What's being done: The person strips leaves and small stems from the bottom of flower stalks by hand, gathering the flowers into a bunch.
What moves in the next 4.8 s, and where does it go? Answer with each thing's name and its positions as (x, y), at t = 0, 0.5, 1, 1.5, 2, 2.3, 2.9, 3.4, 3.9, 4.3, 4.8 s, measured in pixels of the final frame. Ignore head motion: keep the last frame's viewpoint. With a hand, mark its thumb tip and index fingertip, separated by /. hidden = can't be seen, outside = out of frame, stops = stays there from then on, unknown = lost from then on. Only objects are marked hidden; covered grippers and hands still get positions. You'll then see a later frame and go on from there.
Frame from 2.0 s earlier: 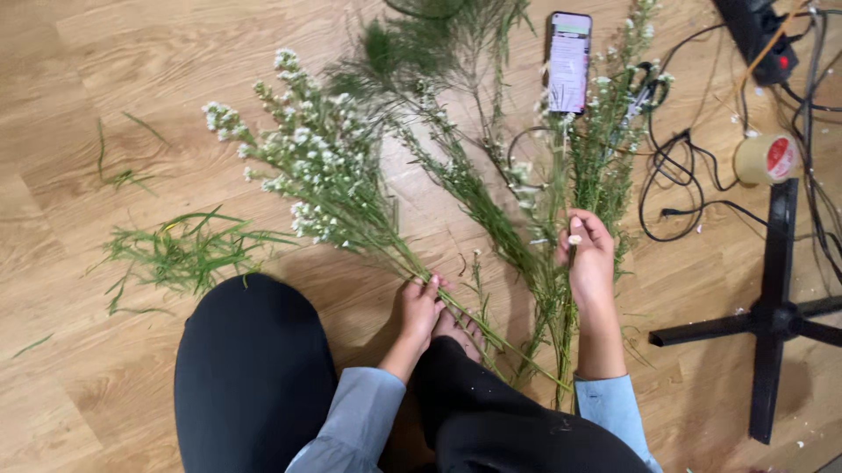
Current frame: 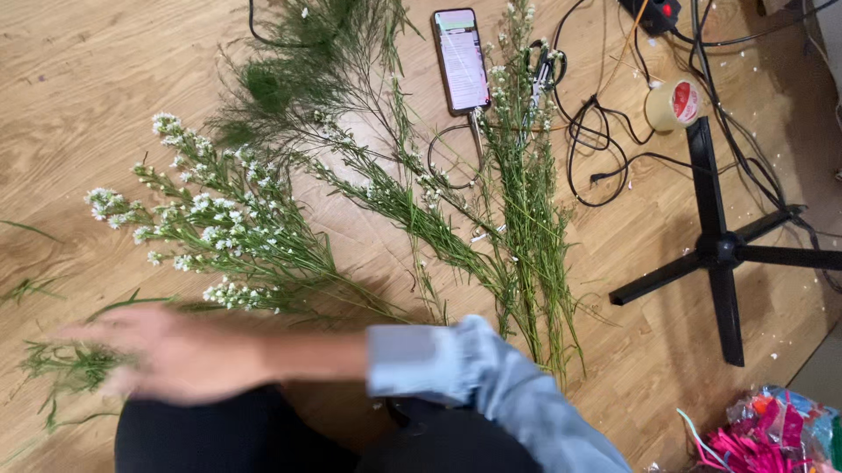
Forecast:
bunch of white flowers: (243, 236) (243, 236) (247, 237) (240, 240) (234, 234) (240, 229) (247, 227) (249, 224) (247, 228) (260, 241) (277, 254)
left hand: (94, 451)/(85, 437) (322, 322)/(323, 320) (382, 303)/(380, 298) (382, 309)/(390, 308) (378, 299)/(386, 294) (381, 300)/(387, 287) (384, 299)/(389, 289) (391, 301)/(398, 297) (379, 305)/(389, 305) (404, 319)/(414, 319) (413, 323)/(418, 326)
right hand: (106, 379)/(50, 331) (437, 307)/(425, 301) (377, 271)/(369, 264) (376, 306)/(376, 308) (376, 306)/(370, 300) (387, 306)/(386, 304) (400, 311)/(402, 311) (400, 313)/(403, 313) (461, 253)/(451, 255) (449, 302)/(432, 292) (404, 318)/(399, 311)

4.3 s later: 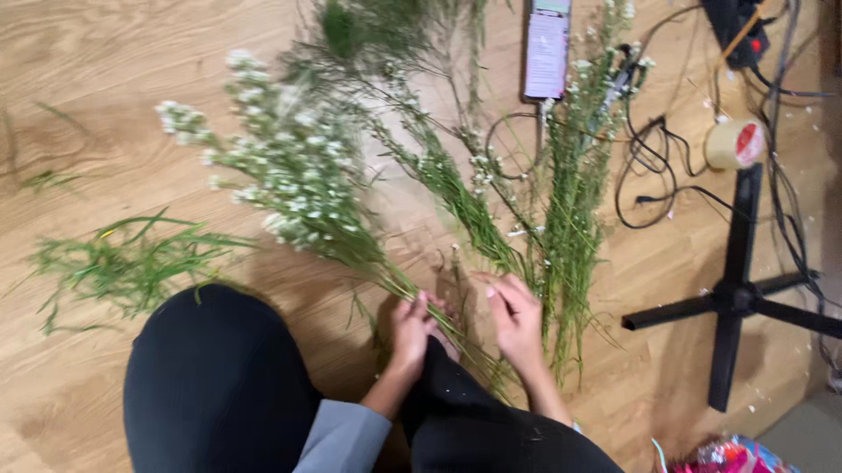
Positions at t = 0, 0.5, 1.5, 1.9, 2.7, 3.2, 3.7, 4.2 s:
bunch of white flowers: (300, 184) (319, 201) (270, 228) (251, 230) (251, 230) (251, 230) (283, 220) (279, 224)
thin stem with one white bloom: hidden hidden (262, 338) (101, 458) hidden hidden hidden hidden
left hand: (422, 294)/(431, 297) (433, 301)/(437, 305) (218, 324)/(221, 301) (88, 432)/(166, 382) unknown
right hand: (488, 288)/(473, 274) (432, 293)/(428, 286) (432, 338)/(424, 339) (220, 412)/(254, 417) (241, 312)/(200, 228) (452, 271)/(442, 270) (391, 244)/(391, 241) (378, 247)/(379, 246)

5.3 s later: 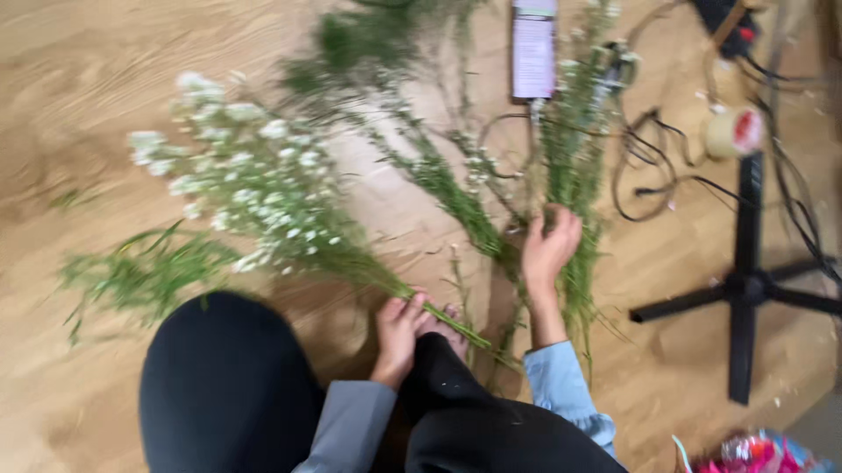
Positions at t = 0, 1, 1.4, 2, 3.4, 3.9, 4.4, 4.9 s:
bunch of white flowers: (276, 204) (296, 207) (289, 197) (288, 193) (245, 229) stops
long leafy flower stalk: (575, 171) (777, 273) (579, 208) (583, 205) outside outside outside outside
small leafy sprig with white tip: hidden hidden hidden hidden hidden hidden (273, 83) (137, 242)
left hand: (421, 295)/(420, 290) (404, 288)/(401, 286) (406, 283)/(395, 280) (403, 281)/(392, 278) (280, 273)/(308, 249) (163, 320)/(195, 347) (168, 325)/(193, 321) (168, 318)/(155, 315)
right hand: (538, 217)/(548, 208) (742, 324)/(753, 323) (574, 334)/(585, 324) (558, 310)/(566, 313) (407, 283)/(413, 268) (261, 310)/(240, 256) (301, 244)/(288, 252) (264, 343)/(267, 326)

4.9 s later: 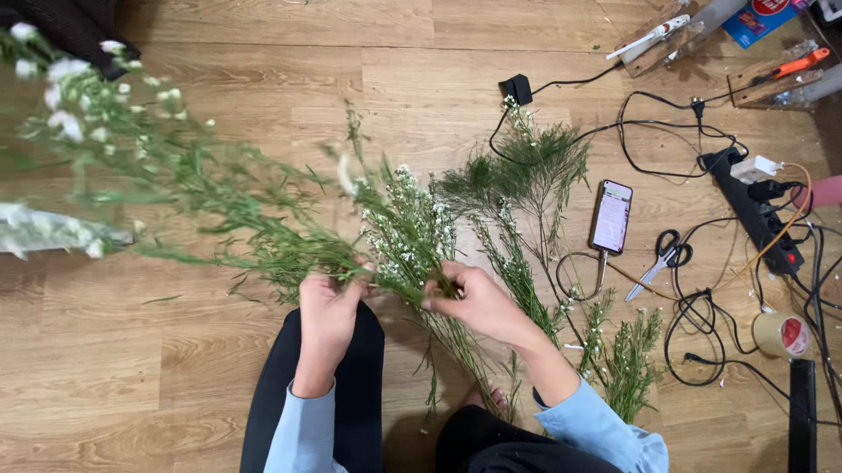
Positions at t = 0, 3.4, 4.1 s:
long leafy flower stalk: (250, 217) outside outside
small leafy sprig with white tip: (388, 217) (201, 271) (201, 271)
left hand: (369, 268)/(363, 264) outside outside
right hand: (421, 301)/(422, 295) (94, 408)/(15, 302) (245, 225)/(245, 250)

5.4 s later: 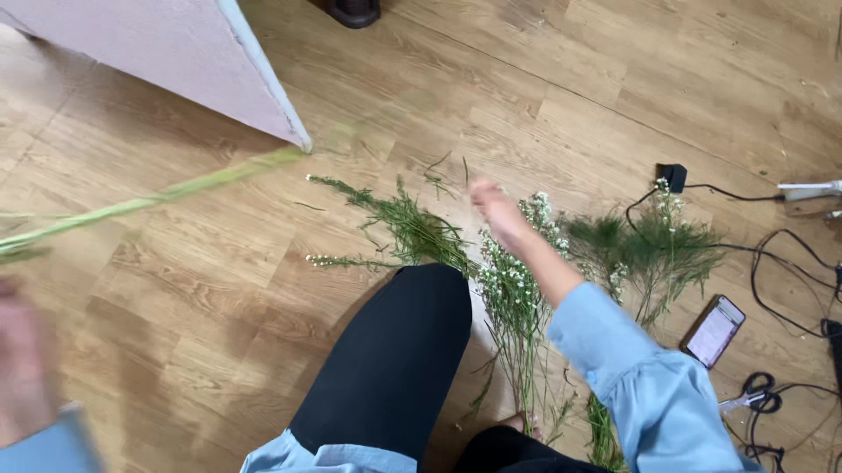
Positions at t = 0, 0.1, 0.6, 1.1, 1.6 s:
long leafy flower stalk: (99, 246) (90, 249) (353, 246) (330, 248) (174, 233)
right hand: (474, 204)/(471, 181) (432, 221)/(441, 176) (368, 243)/(369, 254) (385, 243)/(396, 268) (482, 191)/(480, 201)

